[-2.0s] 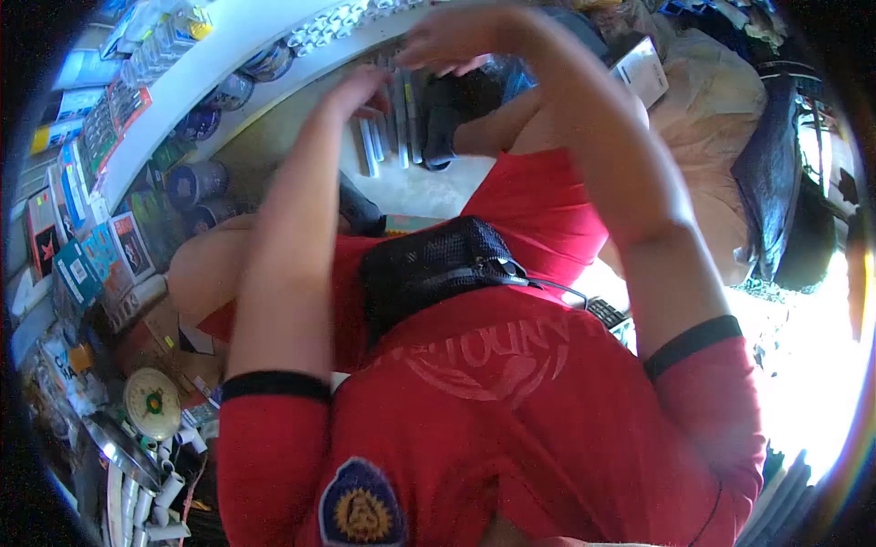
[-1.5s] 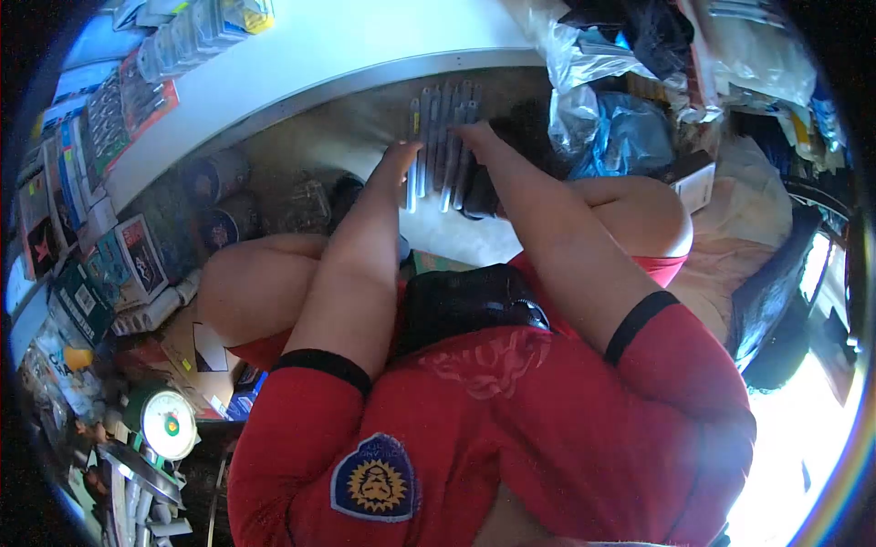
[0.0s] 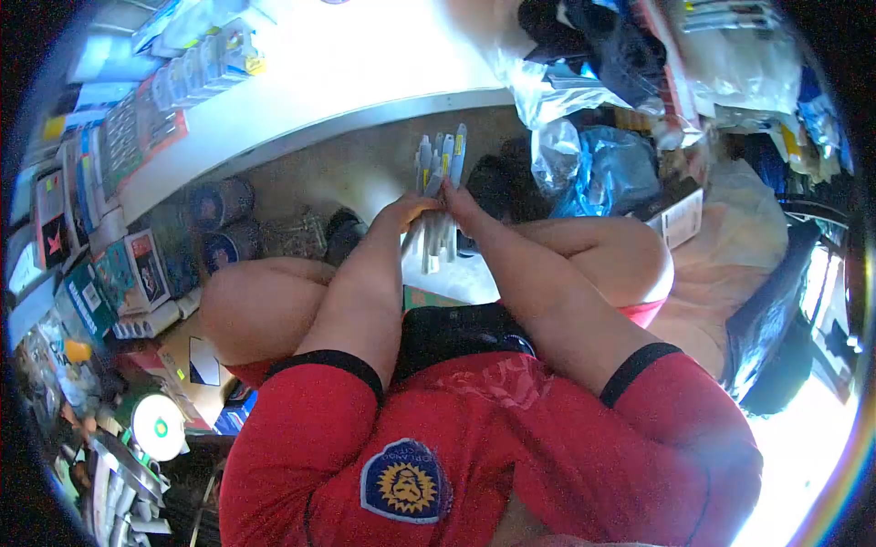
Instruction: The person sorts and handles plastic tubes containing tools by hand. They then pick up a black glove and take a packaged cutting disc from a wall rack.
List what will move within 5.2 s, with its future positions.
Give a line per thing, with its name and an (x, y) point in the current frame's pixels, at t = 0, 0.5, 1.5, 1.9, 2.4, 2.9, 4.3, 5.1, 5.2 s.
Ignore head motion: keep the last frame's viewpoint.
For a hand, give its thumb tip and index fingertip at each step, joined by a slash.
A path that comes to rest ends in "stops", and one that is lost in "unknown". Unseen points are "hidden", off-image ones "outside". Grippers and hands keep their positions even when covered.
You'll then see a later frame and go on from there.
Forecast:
bundle of translucent plastic tool tubes: (437, 198) (450, 249) (368, 508) (231, 390) (166, 232) (214, 238) (253, 212) (322, 212) (321, 231)
plastic tool tube with yellow label: hidden hidden (378, 268) hidden outside outside outside hidden hidden
left hand: (444, 203)/(446, 204) (448, 233)/(453, 225) (323, 326)/(372, 309) (176, 292)/(229, 144) (131, 267)/(181, 99) (160, 276)/(230, 103) (199, 264)/(290, 113) (239, 235)/(332, 122) (242, 240)/(338, 124)
right hand: (443, 176)/(432, 187) (461, 218)/(461, 218) (374, 451)/(352, 402) unknown

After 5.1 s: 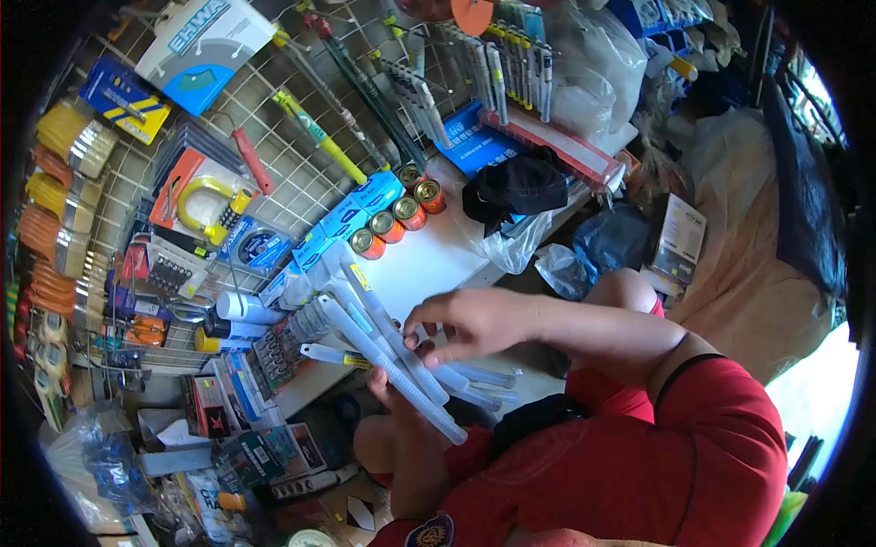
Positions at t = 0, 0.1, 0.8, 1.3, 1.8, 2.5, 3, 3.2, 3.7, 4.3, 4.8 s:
bundle of translucent plastic tool tubes: (394, 353) (394, 359) (401, 361) (407, 359) (418, 373) (418, 376) (419, 377) (419, 375) (432, 376) (428, 388) (436, 397)
plastic tool tube with yellow label: (416, 52) (416, 52) (439, 59) (482, 128) (480, 121) (450, 147) (438, 134) (455, 126) (454, 101) (479, 124) (477, 121)
left hand: (370, 372)/(393, 326) (371, 373)/(395, 326) (384, 378)/(406, 331) (391, 381)/(419, 333) (401, 384)/(431, 339) (404, 390)/(435, 351) (403, 400)/(436, 360) (403, 397)/(436, 360) (417, 397)/(450, 362) (409, 404)/(440, 361) (417, 412)/(448, 373)
right hand: (434, 370)/(417, 338) (450, 228)/(450, 218) (428, 75)/(429, 59) (471, 145)/(483, 102) (509, 160)/(512, 111) (544, 140)/(559, 89) (489, 196)/(482, 189) (489, 175)/(503, 134) (460, 157)/(480, 120) (527, 178)/(539, 146) (504, 186)/(509, 171)

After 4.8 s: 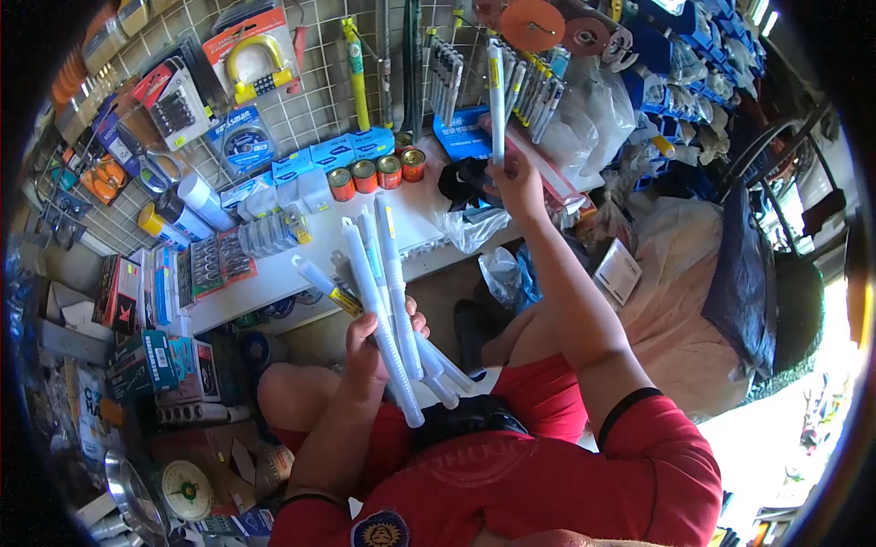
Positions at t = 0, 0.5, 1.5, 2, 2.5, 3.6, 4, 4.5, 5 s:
plastic tool tube with yellow label: (497, 105) (505, 108) (516, 113) (526, 116) (502, 117) (470, 88) (483, 90) (516, 102) (519, 104)
left hand: (366, 317)/(403, 292) (356, 318)/(392, 287) (363, 311)/(397, 283) (362, 310)/(397, 284) (364, 308)/(399, 283) (360, 311)/(391, 283) (355, 310)/(383, 282) (360, 304)/(391, 281) (376, 303)/(405, 281)
right hand: (490, 167)/(498, 159) (495, 171)/(505, 162) (515, 178)/(521, 167) (534, 179)/(542, 167) (574, 164)/(613, 148) (478, 137)/(504, 117) (472, 136)/(488, 125) (515, 147)/(528, 139) (524, 151)/(536, 140)

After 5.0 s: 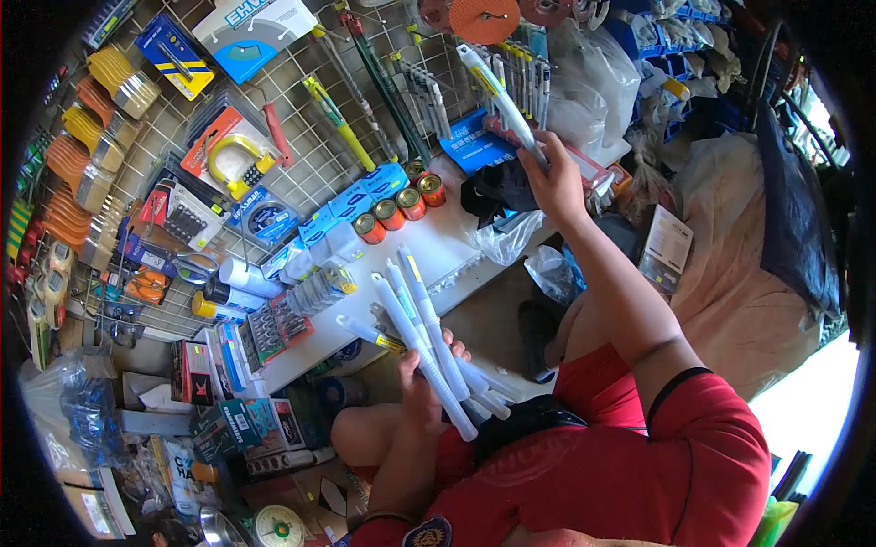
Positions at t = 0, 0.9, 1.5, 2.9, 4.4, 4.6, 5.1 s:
bundle of translucent plastic tool tubes: (428, 347) (426, 346) (425, 345) (381, 341) (398, 337) stops
plastic tool tube with yellow label: hidden hidden hidden (386, 353) (522, 106) (528, 104) (517, 106)
left hand: (410, 351)/(437, 320) (404, 352)/(433, 320) (406, 352)/(434, 320) (366, 349)/(386, 315) (398, 341)/(406, 323) (403, 340)/(409, 321) (406, 348)/(413, 329)
right hand: (523, 154)/(532, 137) (537, 153)/(538, 122) (544, 154)/(546, 124) (441, 379)/(412, 321) (548, 169)/(551, 135) (560, 170)/(564, 132) (548, 162)/(550, 128)

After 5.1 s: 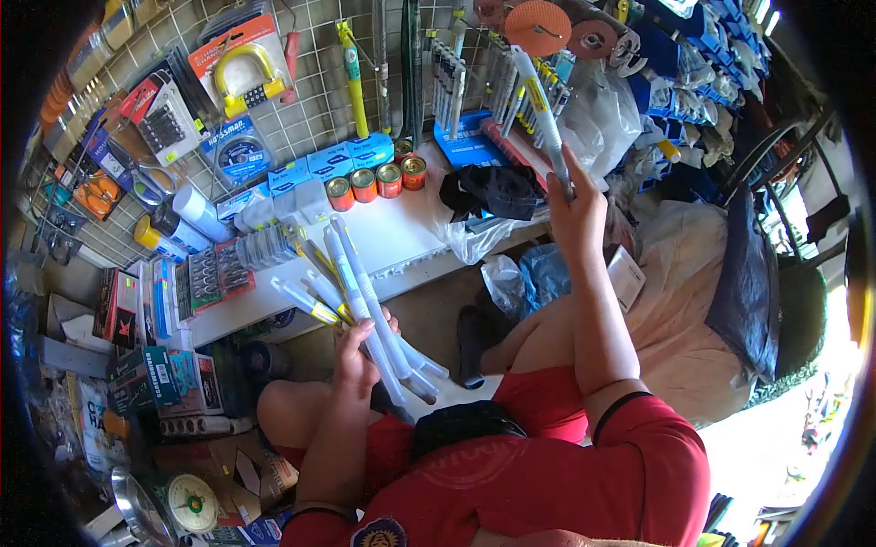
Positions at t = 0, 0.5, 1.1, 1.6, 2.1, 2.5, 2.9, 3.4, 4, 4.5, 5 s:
bundle of translucent plastic tool tubes: (363, 315) (362, 318) (363, 316) (363, 319) (356, 310) (348, 313) (340, 318) (337, 330) (317, 333) (329, 323) (334, 323)
plastic tool tube with yellow label: (543, 118) (540, 116) (471, 84) (502, 85) hidden hidden hidden hidden hidden hidden hidden
plastic tool tube with yellow label: hidden hidden hidden hidden hidden (327, 309) (323, 316) (332, 333) (366, 316) (538, 114) (530, 113)
plastic tool tube with pale green label: hidden hidden hidden hidden hidden hidden hidden hidden (297, 302) (317, 302) (327, 302)
left hand: (366, 323)/(375, 305) (364, 325)/(378, 310) (366, 322)/(381, 309) (366, 326)/(382, 310) (378, 315)/(368, 297) (369, 308)/(366, 299) (345, 311)/(345, 295) (297, 320)/(334, 294) (284, 313)/(303, 296) (308, 316)/(319, 291) (316, 318)/(329, 292)
right hand: (556, 176)/(566, 146) (551, 175)/(562, 146) (566, 169)/(601, 140) (443, 261)/(443, 237) (394, 355)/(384, 293) (396, 353)/(374, 301) (392, 356)/(379, 318) (414, 360)/(384, 324) (474, 317)/(440, 285) (541, 178)/(555, 143) (532, 174)/(544, 141)

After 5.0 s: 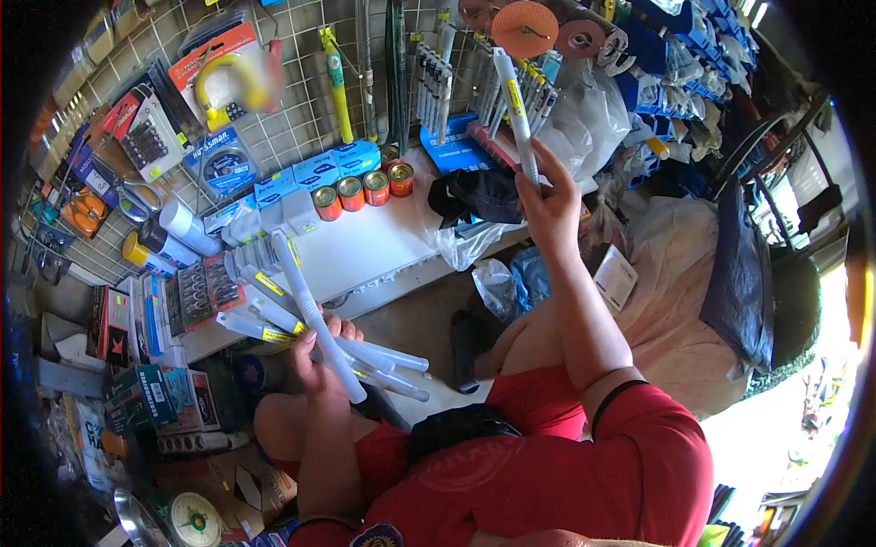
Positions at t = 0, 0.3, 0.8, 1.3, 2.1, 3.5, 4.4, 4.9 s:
bundle of translucent plastic tool tubes: (326, 338) (321, 341) (328, 345) (346, 341) (337, 341) (336, 346) stops
plastic tool tube with yellow label: (519, 118) (513, 116) (451, 92) stops
plastic tool tube with pale green label: (318, 317) (314, 321) (328, 321) (350, 304) (529, 121) (516, 130) (477, 122) (471, 103)
left hand: (308, 334)/(320, 307) (307, 337)/(320, 310) (326, 340)/(344, 328) (367, 337)/(349, 316) (333, 326)/(339, 314) (327, 328)/(336, 314) (327, 333)/(335, 318) (310, 329)/(323, 317)
right hand: (522, 179)/(533, 145) (519, 180)/(531, 146) (387, 366)/(377, 310) (384, 379)/(371, 317) (536, 184)/(547, 146) (524, 169)/(518, 144) (461, 220)/(462, 194) (448, 203)/(454, 185)

